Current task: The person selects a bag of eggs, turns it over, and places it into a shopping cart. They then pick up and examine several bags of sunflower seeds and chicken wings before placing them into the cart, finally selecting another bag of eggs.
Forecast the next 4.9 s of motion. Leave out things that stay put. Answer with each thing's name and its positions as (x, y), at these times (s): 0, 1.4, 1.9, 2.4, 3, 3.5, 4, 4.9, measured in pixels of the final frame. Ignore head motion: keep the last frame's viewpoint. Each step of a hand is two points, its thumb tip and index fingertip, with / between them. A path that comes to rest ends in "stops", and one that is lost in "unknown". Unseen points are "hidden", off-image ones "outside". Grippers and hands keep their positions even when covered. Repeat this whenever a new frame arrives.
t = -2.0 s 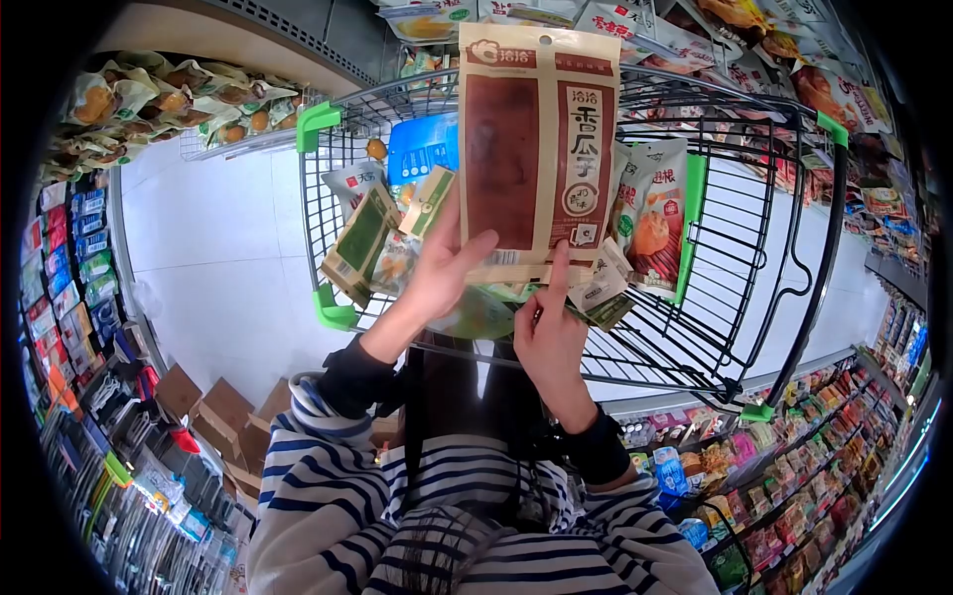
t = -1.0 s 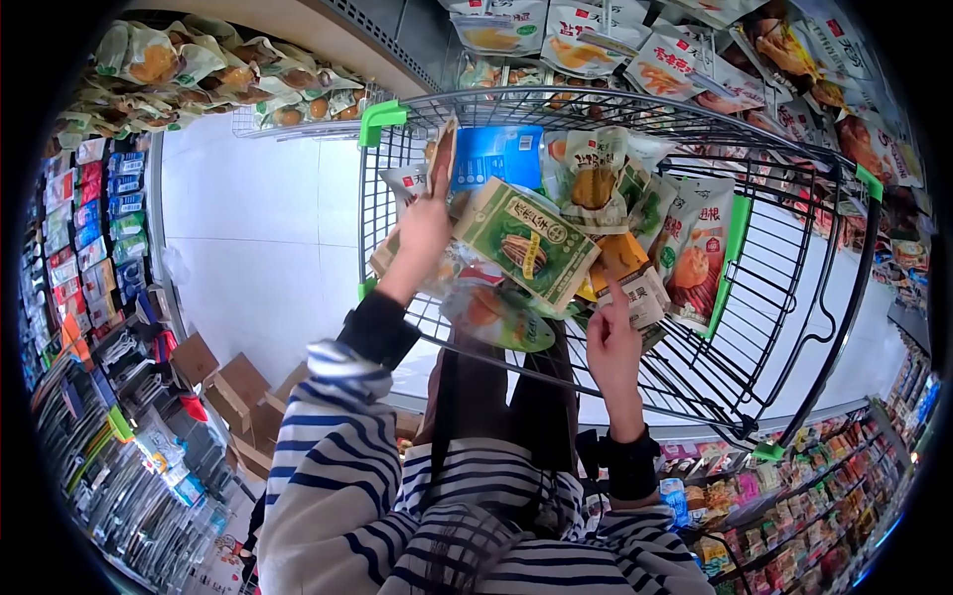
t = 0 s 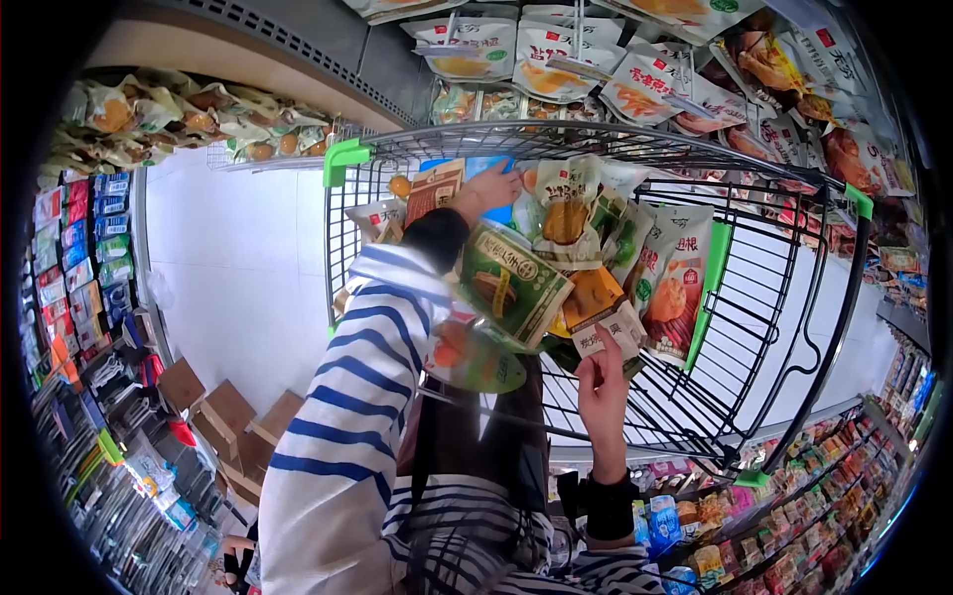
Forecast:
blue sunflower seed bag: (476, 186) hidden hidden hidden hidden outside outside (484, 248)
left hand: (502, 195)/(508, 191) outside outside/(590, 594) (576, 566)/(576, 564) (585, 579)/(582, 582) (566, 546)/(577, 541) (566, 551)/(582, 539) (473, 262)/(464, 254)
right hand: (587, 364)/(601, 331) (670, 593)/(717, 544) outside/(711, 587) (775, 560)/(774, 533) (767, 544)/(756, 543) (764, 537)/(752, 537) (761, 547)/(747, 545) (677, 405)/(660, 397)

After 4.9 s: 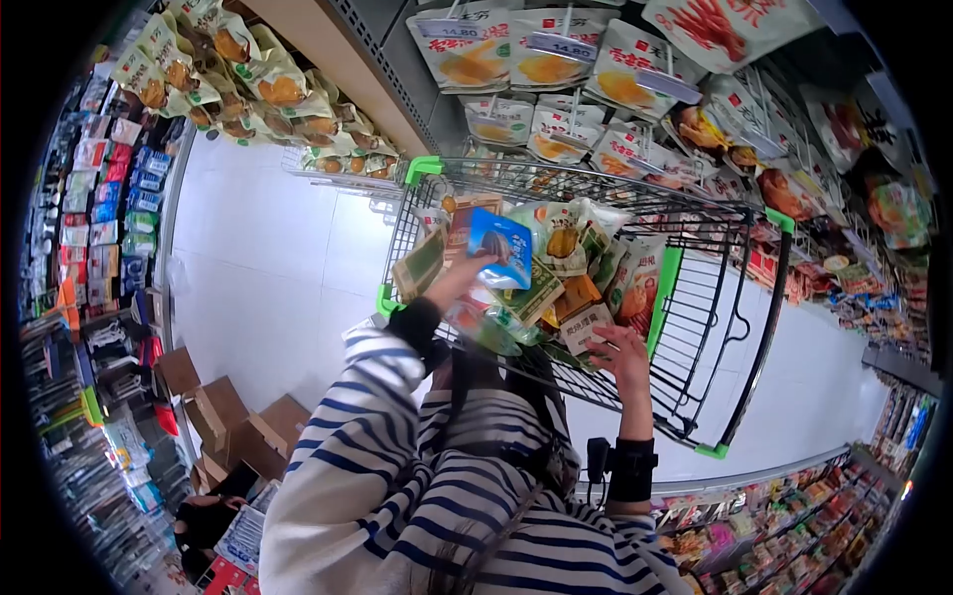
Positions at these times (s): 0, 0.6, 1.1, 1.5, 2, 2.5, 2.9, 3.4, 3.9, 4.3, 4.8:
blue sunflower seed bag: (500, 248) (518, 225) stops
green and tan sunflower seed bag: (420, 265) (420, 265) (428, 258) (509, 214) (628, 263) (638, 299) (634, 305) (633, 295) (626, 297) (622, 301) (618, 309)
left hand: (493, 255)/(486, 254) (491, 246)/(470, 233) (415, 264)/(414, 261) (471, 249)/(465, 238) (565, 377)/(587, 365) (547, 307)/(557, 252) (554, 326)/(564, 251) (546, 329)/(547, 248) (534, 326)/(539, 250) (536, 331)/(538, 253) (533, 334)/(538, 258)
right hand: (621, 331)/(611, 331) (620, 328)/(611, 330) (614, 322)/(604, 322) (606, 306)/(598, 294) (636, 313)/(635, 289) (659, 328)/(666, 302) (672, 328)/(670, 298) (686, 331)/(664, 318) (675, 334)/(654, 331) stops

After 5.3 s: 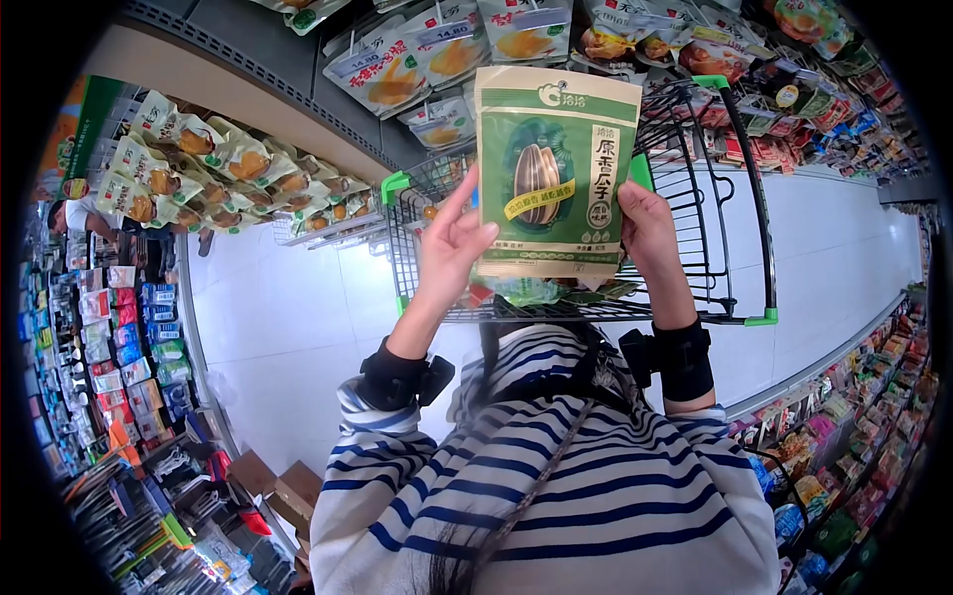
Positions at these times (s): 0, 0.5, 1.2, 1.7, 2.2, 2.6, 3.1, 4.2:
green and tan sunflower seed bag: (554, 173) (407, 177) (426, 248) stops
oval green egg bag: (524, 289) (524, 289) (524, 289) (524, 289) (497, 257) (477, 198) (462, 202) (462, 202)
oval green egg bag: hidden hidden hidden hidden hidden (529, 282) (529, 282) (554, 293)
left hand: (495, 229)/(474, 171) (369, 218)/(359, 194) (414, 265)/(409, 252) (416, 247)/(412, 235) (483, 258)/(486, 252) (459, 228)/(462, 221) (482, 281)/(483, 282) (540, 292)/(534, 292)
right hand: (624, 184)/(600, 188) (638, 198)/(618, 194) (616, 220)/(602, 215) (630, 254)/(618, 250) (639, 267)/(628, 261) (636, 266)/(622, 261) (647, 272)/(634, 269) (672, 269)/(658, 265)

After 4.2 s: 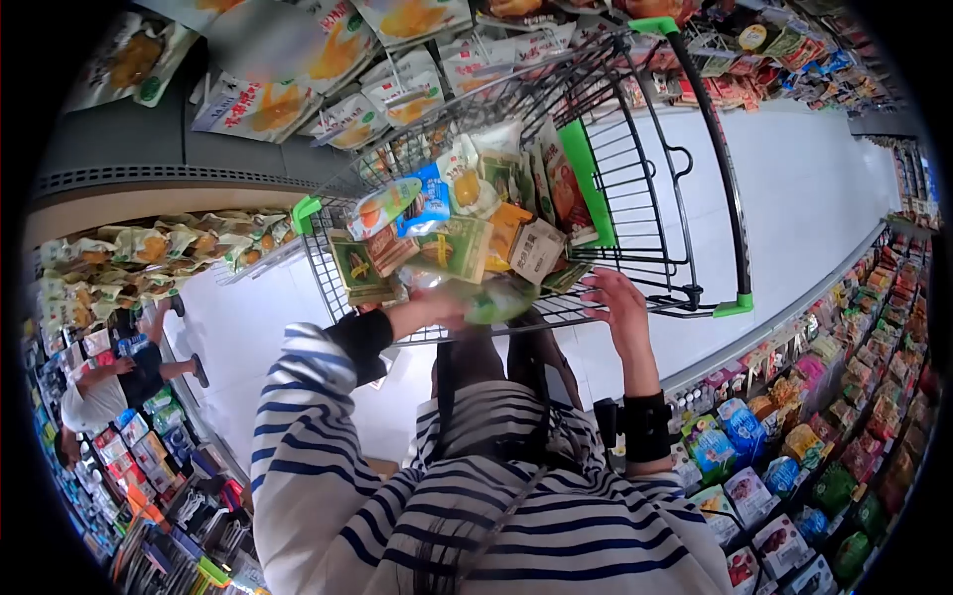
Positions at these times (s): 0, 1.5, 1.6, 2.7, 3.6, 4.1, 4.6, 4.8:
oval green egg bag: (490, 302) (495, 264) (509, 243) (574, 204) (598, 213) (589, 237) (493, 217) (409, 225)
left hand: (473, 307)/(468, 305) (489, 372)/(482, 371) (488, 371)/(493, 364) (520, 322)/(519, 284) (530, 318)/(533, 301) (518, 330)/(525, 307) (472, 280)/(470, 265) (393, 275)/(379, 261)
right hand: (615, 279)/(599, 272) (578, 256)/(544, 250) (598, 249)/(566, 237) unknown

